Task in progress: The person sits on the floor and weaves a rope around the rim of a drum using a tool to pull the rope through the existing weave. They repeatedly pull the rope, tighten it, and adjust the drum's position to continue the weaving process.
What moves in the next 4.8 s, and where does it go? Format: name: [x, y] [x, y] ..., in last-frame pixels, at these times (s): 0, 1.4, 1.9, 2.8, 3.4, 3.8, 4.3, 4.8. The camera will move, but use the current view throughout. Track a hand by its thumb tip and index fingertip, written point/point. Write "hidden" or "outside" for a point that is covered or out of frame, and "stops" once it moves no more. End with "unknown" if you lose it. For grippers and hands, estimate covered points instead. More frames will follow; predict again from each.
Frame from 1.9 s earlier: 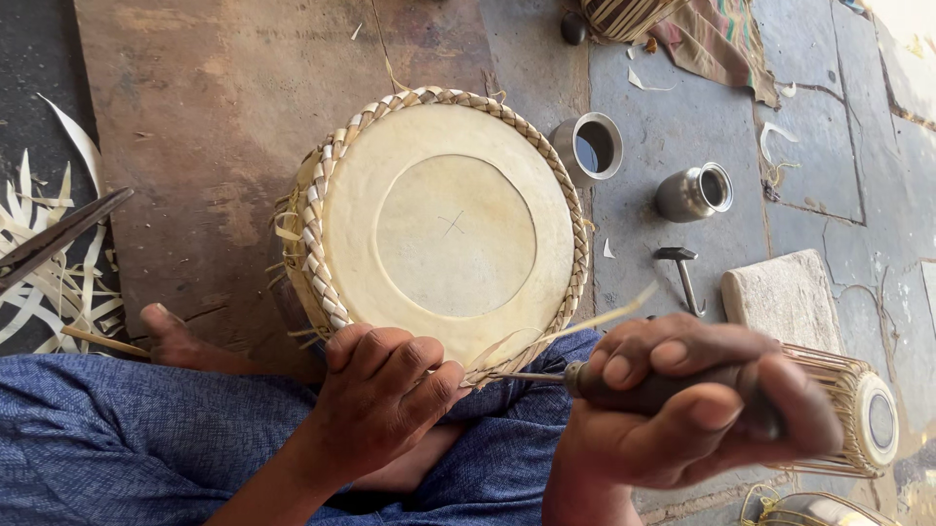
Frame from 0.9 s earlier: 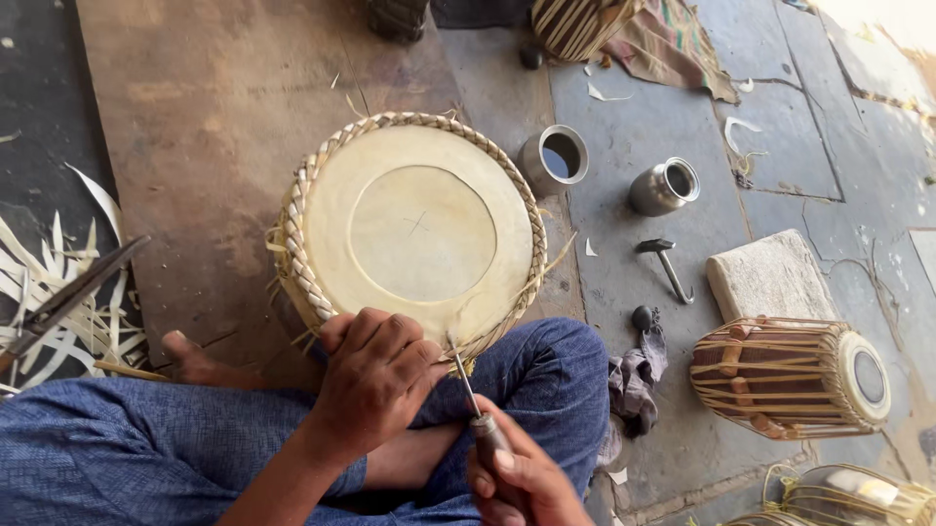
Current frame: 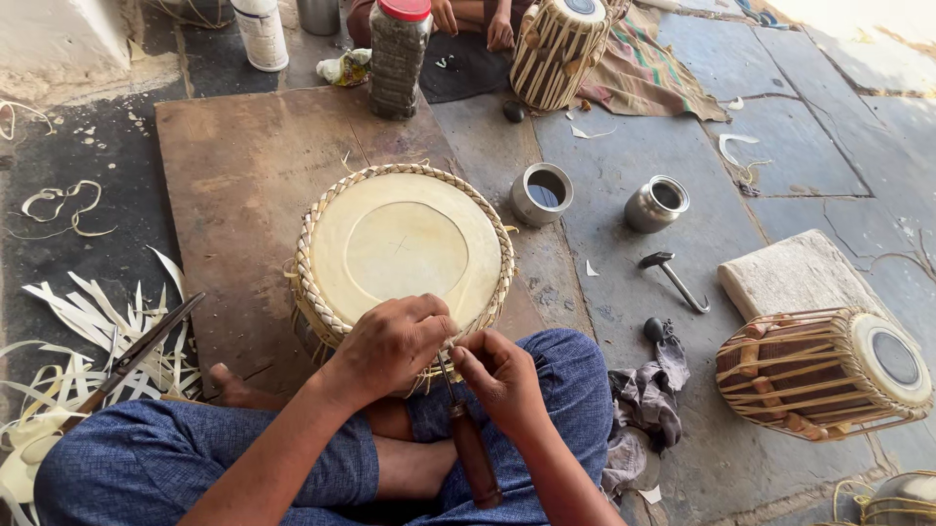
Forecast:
large metal drum with cream skin and braided rim: [401, 275] [399, 273] [405, 266] [400, 262] [398, 262] [394, 251] [401, 255] [395, 259]
awl with dark wooden handle: [468, 443] [444, 421] [438, 441] stops
pale rawhide lacing strip: [445, 355] [425, 350] [440, 344] [422, 334] [433, 347] [428, 349] [439, 355] [430, 359]
left hand: [444, 341]/[449, 333] [430, 336]/[419, 333] [428, 333]/[420, 327] [427, 326]/[424, 320] [416, 360]/[422, 327] [412, 358]/[410, 342] [409, 364]/[404, 343] [403, 368]/[397, 343]
right hand: [456, 352]/[458, 356] [424, 424]/[420, 400] [444, 382]/[449, 351] [445, 412]/[461, 383] [437, 387]/[442, 385] [451, 360]/[451, 382] outside outside

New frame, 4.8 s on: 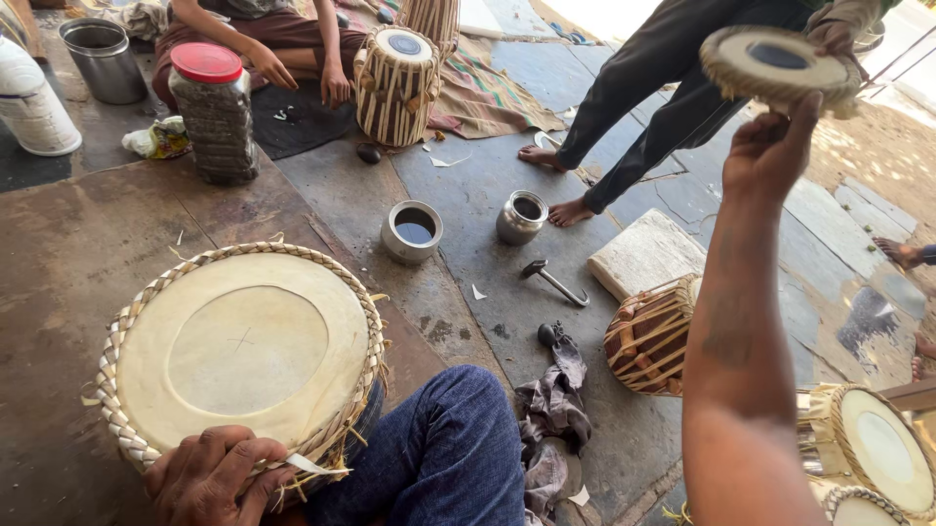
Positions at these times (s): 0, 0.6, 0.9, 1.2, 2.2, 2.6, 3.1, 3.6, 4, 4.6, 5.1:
large metal drum with cream skin and braided rim: [246, 365] [215, 411] [215, 411] [215, 411] [215, 411] [215, 411] [215, 411] [215, 411] [215, 411] [242, 383] [241, 365]
awl with dark wooden handle: outside outside outside outside outside outside outside outside outside outside [486, 368]
small drumhead with black center: [780, 66] [439, 515] outside outside outside outside outside outside hidden hidden hidden
pale rawhide lacing strip: [310, 466] [294, 499] [294, 499] [294, 499] [294, 499] [294, 499] [294, 499] [294, 499] [294, 499] [313, 484] [318, 476]
left hand: [290, 476]/[277, 450] outside/[338, 517] outside outside outside outside outside outside outside [317, 487]/[312, 454] [330, 471]/[312, 462]
right hand: [818, 99]/[797, 91] [528, 452]/[506, 440] [474, 463]/[435, 457] outside/[398, 489] outside/[381, 515] outside/[378, 509] [407, 464]/[398, 446] [385, 473]/[385, 456] outside outside [535, 334]/[510, 307]

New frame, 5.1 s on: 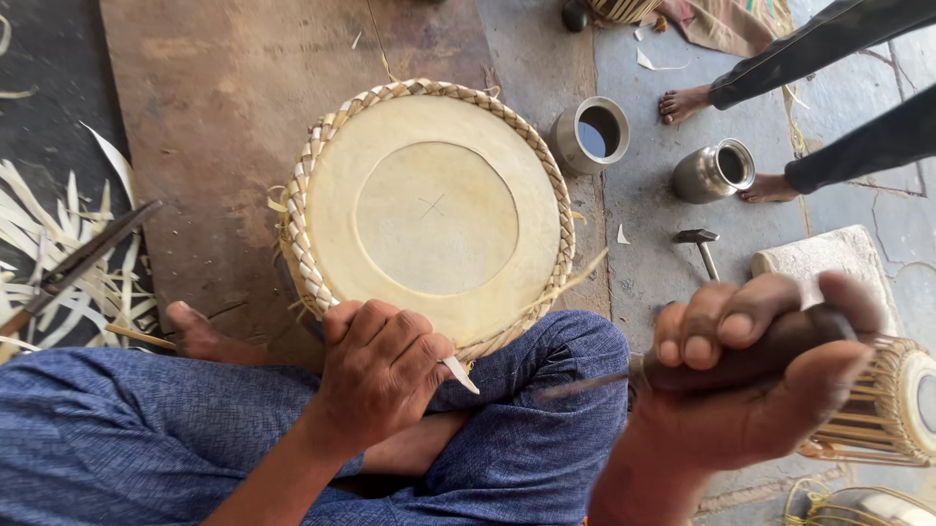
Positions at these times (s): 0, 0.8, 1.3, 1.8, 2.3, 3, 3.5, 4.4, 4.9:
large metal drum with cream skin and braided rim: [427, 226] [415, 216] [406, 213] [410, 228] [432, 255] [423, 281] [428, 294] [424, 301] [416, 290]
awl with dark wooden handle: [709, 362] [600, 295] [594, 375] [548, 423] [486, 433] [504, 380] [493, 400] [467, 448] [465, 449]
pale rawhide lacing strip: [459, 374] [457, 360] [452, 366] [448, 367] [464, 408] [519, 369] [530, 337] [456, 445] [464, 402]
left hand: [459, 368]/[448, 352] [456, 354]/[451, 341] [457, 360]/[451, 338] [455, 360]/[450, 338] [459, 371]/[453, 354] [497, 357]/[501, 356] [542, 426]/[518, 427] [444, 352]/[426, 354] [462, 372]/[448, 364]
right hand: [842, 371]/[793, 312] [565, 268]/[681, 241] [611, 423]/[572, 362] [532, 467]/[534, 398] [486, 473]/[479, 400] [537, 340]/[525, 333] [546, 323]/[542, 324] [443, 495]/[457, 414] [446, 484]/[456, 418]

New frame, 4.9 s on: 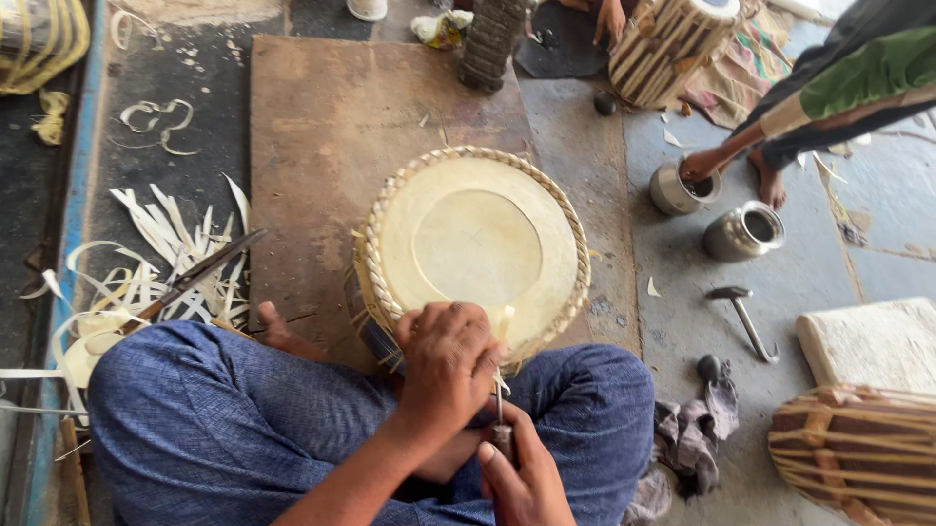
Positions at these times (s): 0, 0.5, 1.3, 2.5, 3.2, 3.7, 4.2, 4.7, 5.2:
large metal drum with cream skin and braided rim: [471, 263] [470, 263] [476, 263] [461, 283] [438, 254] [435, 257] [440, 259] [469, 271] [473, 268]
awl with dark wooden handle: [502, 435] [482, 440] [447, 448] [495, 420] [518, 288] [506, 283] [507, 282] [483, 330] [542, 361]
pale rawhide lacing strip: [502, 333] [483, 400] [482, 378] [526, 138] [526, 138] [526, 138] [526, 138] [524, 209] [523, 277]
left hand: [502, 346]/[491, 337] [459, 367]/[477, 347] [452, 356]/[467, 337] [464, 234]/[453, 211] [481, 236]/[450, 203] [484, 244]/[447, 206] [489, 244]/[455, 212] [502, 255]/[483, 245] [524, 334]/[526, 324]
right hand: [484, 460]/[495, 406] [497, 450]/[510, 443] [489, 425]/[485, 431] [502, 457]/[501, 408] [533, 328]/[548, 279] [533, 331]/[547, 278] [547, 318]/[544, 278] [531, 347]/[542, 289] [545, 336]/[555, 314]

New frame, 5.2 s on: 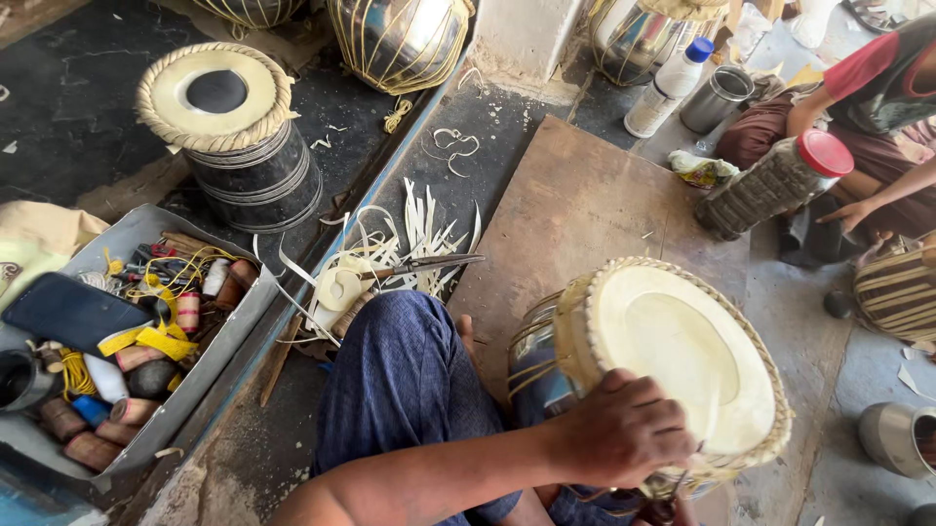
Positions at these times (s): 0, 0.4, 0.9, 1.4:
awl with dark wooden handle: [665, 501] outside stops
left hand: [675, 462]/[682, 454] [661, 470]/[674, 469] [684, 494]/[671, 473] [684, 492]/[677, 477]
right hand: [650, 483]/[668, 468] [676, 485]/[675, 474] [677, 485]/[708, 472] [675, 489]/[719, 468]

